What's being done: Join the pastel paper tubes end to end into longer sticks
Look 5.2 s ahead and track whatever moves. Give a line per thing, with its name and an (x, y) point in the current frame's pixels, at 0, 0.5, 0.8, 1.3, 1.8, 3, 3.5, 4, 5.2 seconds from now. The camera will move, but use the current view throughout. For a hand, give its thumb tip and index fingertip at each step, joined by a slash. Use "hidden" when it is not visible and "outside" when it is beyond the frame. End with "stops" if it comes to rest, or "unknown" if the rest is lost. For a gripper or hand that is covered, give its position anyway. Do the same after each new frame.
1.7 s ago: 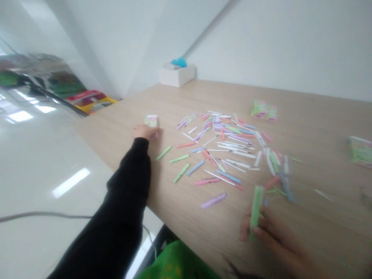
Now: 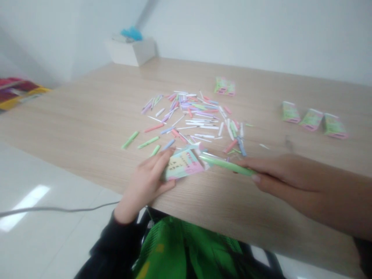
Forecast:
green pen-like tube: (228, 165) (226, 161) (223, 155) (218, 143) (212, 155) hidden hidden hidden hidden
green and pink carton: (185, 163) (187, 167) (193, 171) (194, 169) (192, 168) (114, 129) (109, 138) stops
pink tube: (178, 158) (178, 158) (178, 158) (178, 158) (178, 158) (178, 158) (178, 158) (182, 155) (204, 167)
left hand: (178, 178)/(176, 150) (181, 183)/(179, 158) (184, 186)/(185, 159) (188, 186)/(187, 156) (190, 183)/(185, 155) (119, 139)/(107, 129) (119, 137)/(113, 129) (176, 159)/(176, 156) (209, 168)/(211, 173)

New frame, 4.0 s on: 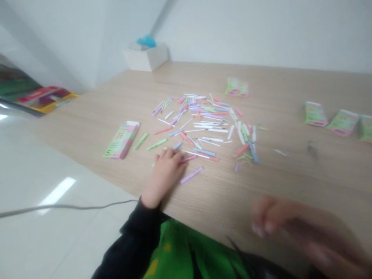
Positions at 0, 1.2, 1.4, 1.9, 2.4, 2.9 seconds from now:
pink tube: (188, 159) (210, 173) (217, 182) (203, 188) (204, 185) (194, 179)
left hand: (183, 162)/(183, 159) (215, 175)/(217, 180) (218, 185)/(222, 186) (210, 189)/(214, 189) (207, 195)/(212, 196) (202, 181)/(202, 191)
right hand: (270, 232)/(259, 228) (214, 184)/(210, 186) (228, 182)/(224, 183) (244, 182)/(239, 186) (274, 169)/(267, 168) (278, 154)/(281, 148)

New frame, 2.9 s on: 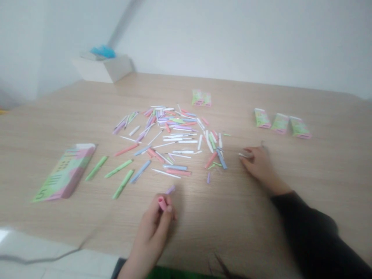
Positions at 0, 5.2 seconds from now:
right hand: (241, 156)/(243, 150) (161, 115)/(159, 109)

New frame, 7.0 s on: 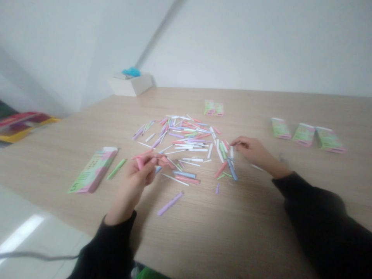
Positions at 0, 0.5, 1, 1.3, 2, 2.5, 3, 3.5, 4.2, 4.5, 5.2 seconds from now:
pink tube: (140, 163) (123, 180) (130, 184) (132, 181) (132, 182) (131, 184) (144, 195) (162, 203) (178, 208) (154, 194) (151, 196)
small pink insert: hidden hidden hidden hidden hidden (157, 171) (167, 184) (181, 199) (198, 210) (213, 209) hidden
left hand: (162, 158)/(163, 157) (140, 171)/(141, 168) (145, 176)/(145, 175) (144, 175)/(147, 175) (144, 176)/(149, 174) (150, 177)/(154, 177) (165, 188)/(171, 184) (179, 198)/(183, 208) (198, 205)/(191, 224) (169, 191)/(168, 204) (164, 186)/(166, 178)
right hand: (237, 146)/(231, 147) (191, 155)/(185, 160) (199, 178)/(194, 184) (205, 179)/(200, 184) (160, 157)/(164, 161) (160, 167)/(159, 171) (171, 178)/(171, 186) (187, 193)/(185, 204) (199, 208)/(202, 216) (219, 206)/(221, 216) (222, 209)/(222, 219)

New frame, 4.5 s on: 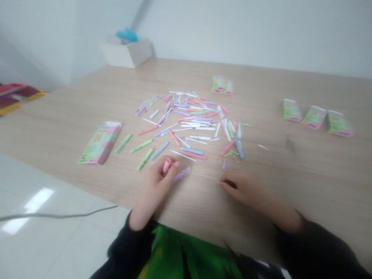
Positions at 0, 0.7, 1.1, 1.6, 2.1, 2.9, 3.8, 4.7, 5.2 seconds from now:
coral pink tube: (195, 156) (195, 156) (200, 158) (220, 155) (225, 163) (230, 169) (210, 165) (207, 188) (203, 174)
small pink insert: (220, 182) hidden hidden (237, 168) (246, 158) hidden hidden hidden hidden
left hand: (180, 164)/(179, 176) (173, 161)/(174, 154) (199, 157)/(201, 156) (215, 146)/(206, 153) (217, 167)/(223, 165) (222, 173)/(229, 175) (215, 163)/(210, 163) (225, 175)/(214, 188) (212, 153)/(205, 167)
right hand: (227, 180)/(228, 188) (229, 182)/(228, 190) (233, 178)/(225, 178) (244, 169)/(240, 172) (254, 158)/(243, 162) (244, 166)/(238, 153) (221, 174)/(215, 170) (222, 173)/(221, 173) (239, 171)/(234, 174)

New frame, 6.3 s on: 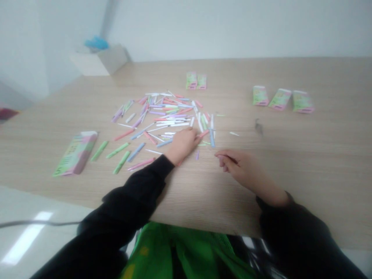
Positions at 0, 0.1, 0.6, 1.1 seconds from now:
coral pink tube: (203, 135) (203, 129) (205, 139) (196, 139)
left hand: (201, 136)/(195, 139) (197, 133)/(195, 136) (203, 147)/(204, 156) (199, 140)/(207, 153)
right hand: (220, 156)/(218, 164) (225, 149)/(220, 152) (213, 129)/(222, 135) (213, 130)/(207, 123)

